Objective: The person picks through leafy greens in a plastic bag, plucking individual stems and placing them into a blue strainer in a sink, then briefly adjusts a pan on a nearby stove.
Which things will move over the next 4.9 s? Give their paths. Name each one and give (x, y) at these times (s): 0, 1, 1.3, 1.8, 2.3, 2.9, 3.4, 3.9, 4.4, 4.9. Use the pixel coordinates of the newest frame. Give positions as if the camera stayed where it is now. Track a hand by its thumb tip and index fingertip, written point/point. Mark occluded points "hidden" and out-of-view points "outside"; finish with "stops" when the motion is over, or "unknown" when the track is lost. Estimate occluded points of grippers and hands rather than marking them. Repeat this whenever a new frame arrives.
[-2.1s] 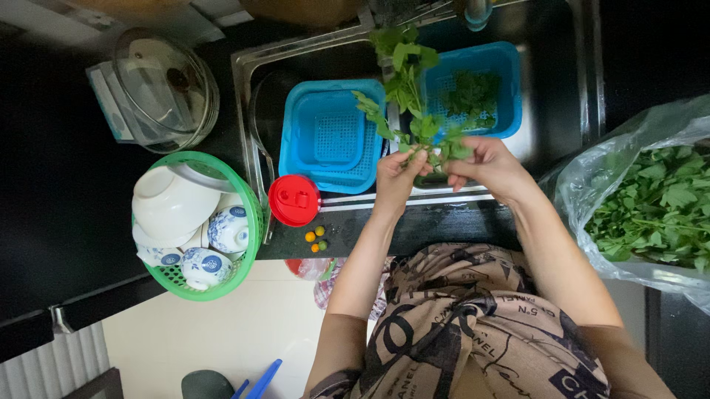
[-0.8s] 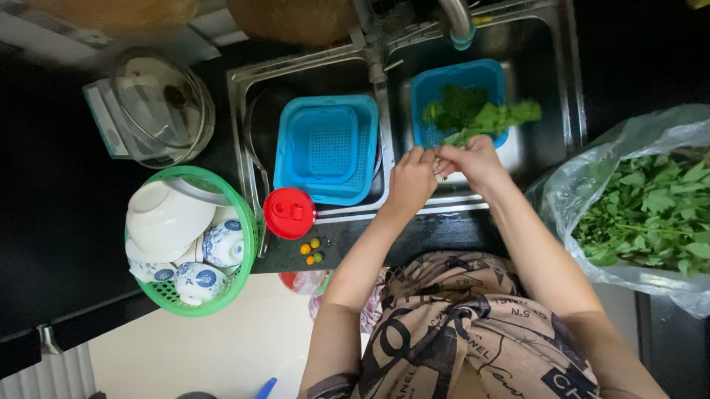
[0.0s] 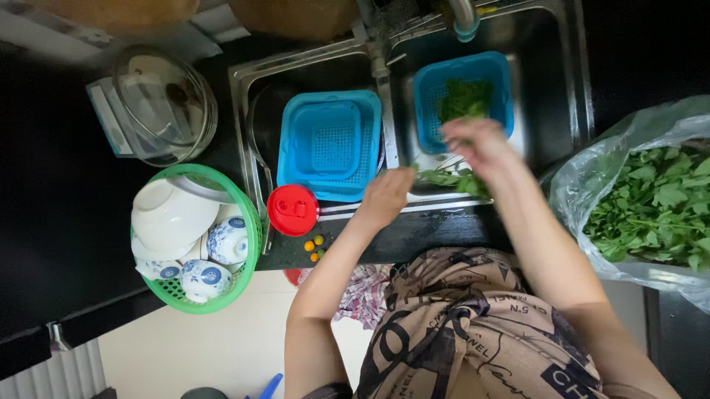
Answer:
leafy green sprig: (453, 180) (460, 129) (528, 98) (492, 117) (489, 164) (471, 135) (448, 143) (448, 130) (441, 134) (476, 104)
left hand: (401, 189)/(412, 172) (397, 195)/(402, 179) (364, 209)/(366, 200) (423, 189)/(429, 181) (409, 149)/(410, 103) (385, 166)/(390, 163) (423, 148)/(425, 145) (413, 155)/(416, 152) (420, 156)/(422, 152) (404, 185)/(409, 179)
right hand: (453, 127)/(450, 124) (448, 144)/(450, 141) (503, 94)/(500, 93) (487, 116)/(486, 113) (501, 174)/(492, 174) (470, 133)/(468, 137) (430, 149)/(429, 146) (435, 135)/(438, 135) (430, 138)/(431, 142) (475, 91)/(479, 87)

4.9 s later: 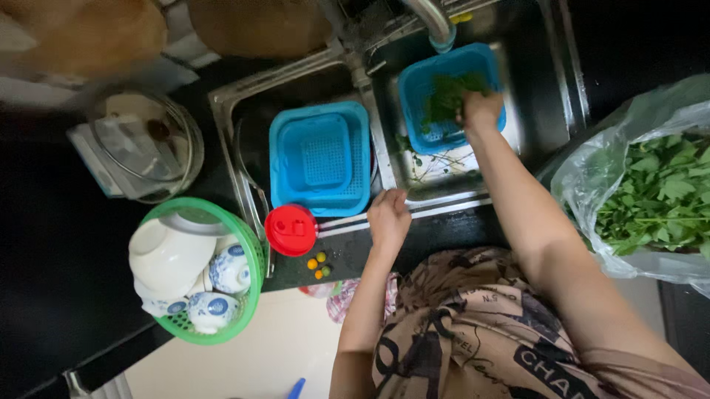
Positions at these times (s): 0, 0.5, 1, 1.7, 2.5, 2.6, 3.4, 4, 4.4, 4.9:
leafy green sprig: hidden hidden hidden hidden hidden hidden (504, 124) (422, 132) (447, 134) (463, 120)
left hand: (399, 200)/(403, 194) (434, 195)/(427, 177) (412, 200)/(410, 188) (442, 212)/(442, 201) (661, 256)/(673, 229) (655, 238)/(667, 215) (456, 187)/(459, 185) (393, 182)/(391, 178) (421, 174)/(426, 165) (416, 163)/(417, 160)
right hand: (461, 91)/(464, 86) (474, 106)/(489, 102) (431, 91)/(436, 79) (444, 122)/(453, 113) (700, 236)/(699, 216) (707, 236)/(703, 215) (477, 174)/(481, 183) (461, 145)/(470, 147) (442, 152)/(440, 150) (441, 152)/(448, 145)

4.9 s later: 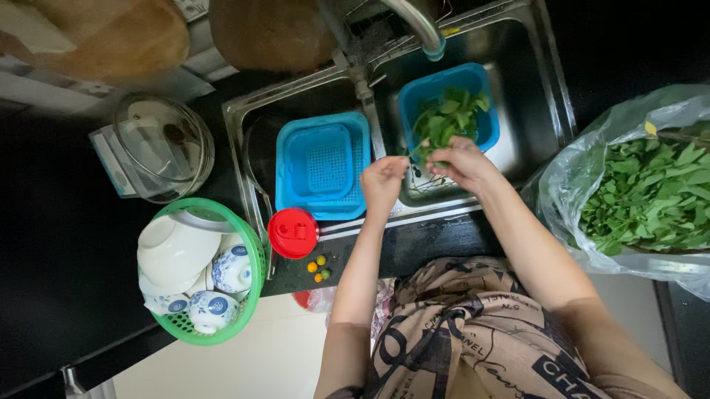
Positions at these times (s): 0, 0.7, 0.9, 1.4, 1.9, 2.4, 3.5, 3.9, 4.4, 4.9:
leafy green sprig: (449, 120) (461, 111) (433, 111) hidden hidden hidden hidden hidden hidden hidden
large leafy green sprig: hidden hidden hidden hidden hidden (661, 184) (643, 185) (622, 183) (628, 168) (543, 132)
left hand: (405, 160)/(406, 157) (378, 202)/(379, 200) (395, 197)/(396, 194) (471, 203)/(469, 188) (624, 246)/(630, 193) (587, 197)/(585, 191) (557, 178)/(556, 176) (549, 198)/(550, 204) (519, 186)/(525, 181) (461, 163)/(462, 157)
right hand: (429, 150)/(436, 144) (453, 115)/(464, 101) (424, 118)/(452, 97) (672, 254)/(660, 206) (674, 219)/(675, 203) outside (619, 254)/(624, 236) (615, 222)/(651, 197) (671, 220)/(678, 216) (565, 189)/(565, 171)

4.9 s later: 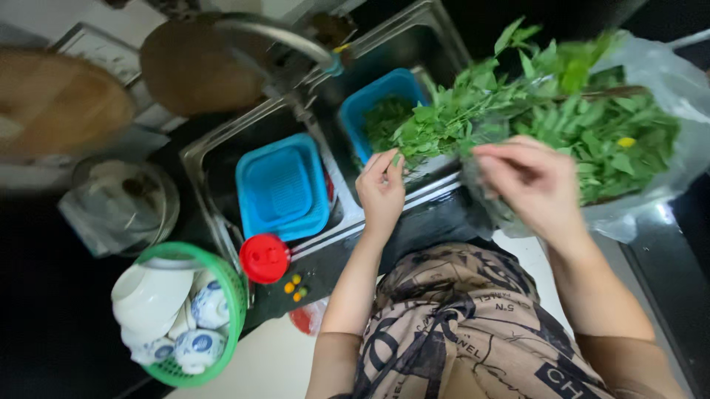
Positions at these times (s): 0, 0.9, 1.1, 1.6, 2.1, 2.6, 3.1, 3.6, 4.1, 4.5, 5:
large leafy green sprig: (460, 113) (403, 130) (373, 140) (374, 119) (382, 118) (327, 141) (352, 125) (380, 119) (383, 120) (391, 118) (388, 126)
left hand: (398, 157)/(399, 152) (361, 187)/(362, 176) (333, 200)/(333, 193) (360, 172)/(369, 172) (373, 177)/(380, 178) (335, 193)/(340, 196) (358, 173)/(364, 179) (367, 176)/(371, 177) (367, 177)/(369, 179) (369, 176)/(374, 180) (368, 184)/(373, 188)
right hand: (482, 159)/(478, 142) (391, 155)/(390, 149) (426, 100)/(425, 101) (378, 168)/(375, 162) (379, 169)/(378, 162) (405, 100)/(404, 96) (378, 158)/(375, 157) (390, 149)/(389, 154) (383, 155)/(387, 154) (388, 155)/(380, 145) (392, 148)/(390, 145)

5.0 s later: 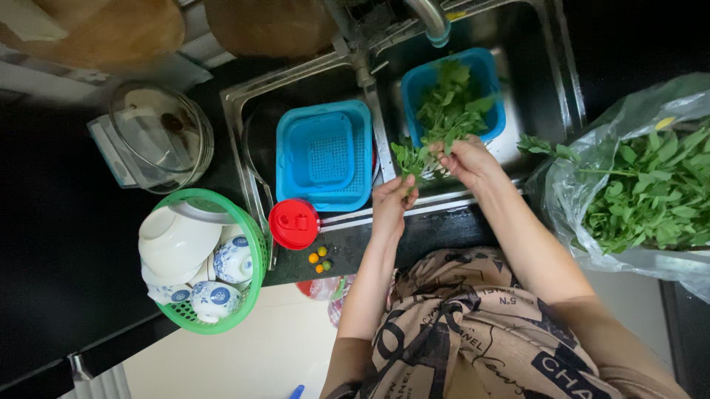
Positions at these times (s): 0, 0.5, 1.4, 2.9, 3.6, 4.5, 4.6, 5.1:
large leafy green sprig: (444, 120) (389, 120) (434, 117) (415, 127) (378, 201) (448, 199) hidden hidden
long leafy green stem: (568, 156) (568, 156) (568, 156) (568, 156) (568, 156) (634, 186) (587, 165) (472, 119)
left hand: (410, 178)/(413, 183) (379, 184)/(384, 186) (393, 181)/(396, 173) (372, 191)/(374, 177) (363, 219)/(365, 206) (565, 185)/(561, 179) (500, 164)/(502, 162) (438, 177)/(438, 175)
right hand: (440, 144)/(438, 140) (455, 107)/(467, 96) (442, 129)/(439, 129) (437, 135)/(436, 136) (434, 123)/(476, 89) (669, 214)/(663, 208) (610, 225)/(600, 221) (454, 170)/(452, 173)

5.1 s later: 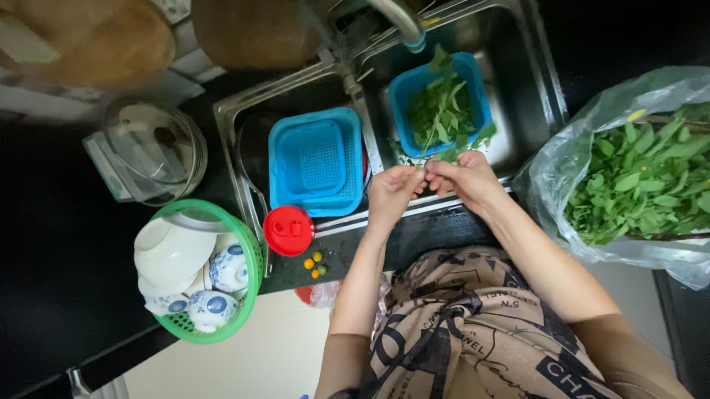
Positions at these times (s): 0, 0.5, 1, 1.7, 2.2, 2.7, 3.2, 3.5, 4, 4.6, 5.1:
long leafy green stem: (449, 116) (434, 122) (452, 114) (388, 124) (413, 134) (438, 102) hidden hidden hidden hidden hidden
bunch of leafy greens: hidden hidden hidden hidden hidden hidden (651, 173) (627, 177) (642, 170) (667, 182) outside
left hand: (420, 175)/(420, 173) (399, 185)/(398, 175) (404, 170)/(406, 169) (366, 195)/(365, 196) (355, 214)/(357, 213) (387, 209)/(392, 205) (442, 190)/(441, 173) (527, 206)/(534, 193) (582, 206)/(581, 202) (591, 230)/(593, 189) (582, 223)/(606, 176)
right hand: (434, 167)/(432, 170) (407, 151)/(408, 152) (408, 153)/(413, 158) (444, 126)/(445, 125) (427, 119)/(428, 116) (441, 101)/(451, 83) (645, 184)/(641, 172) (613, 198)/(628, 199) (616, 205)/(614, 208) (637, 194)/(642, 187) outside

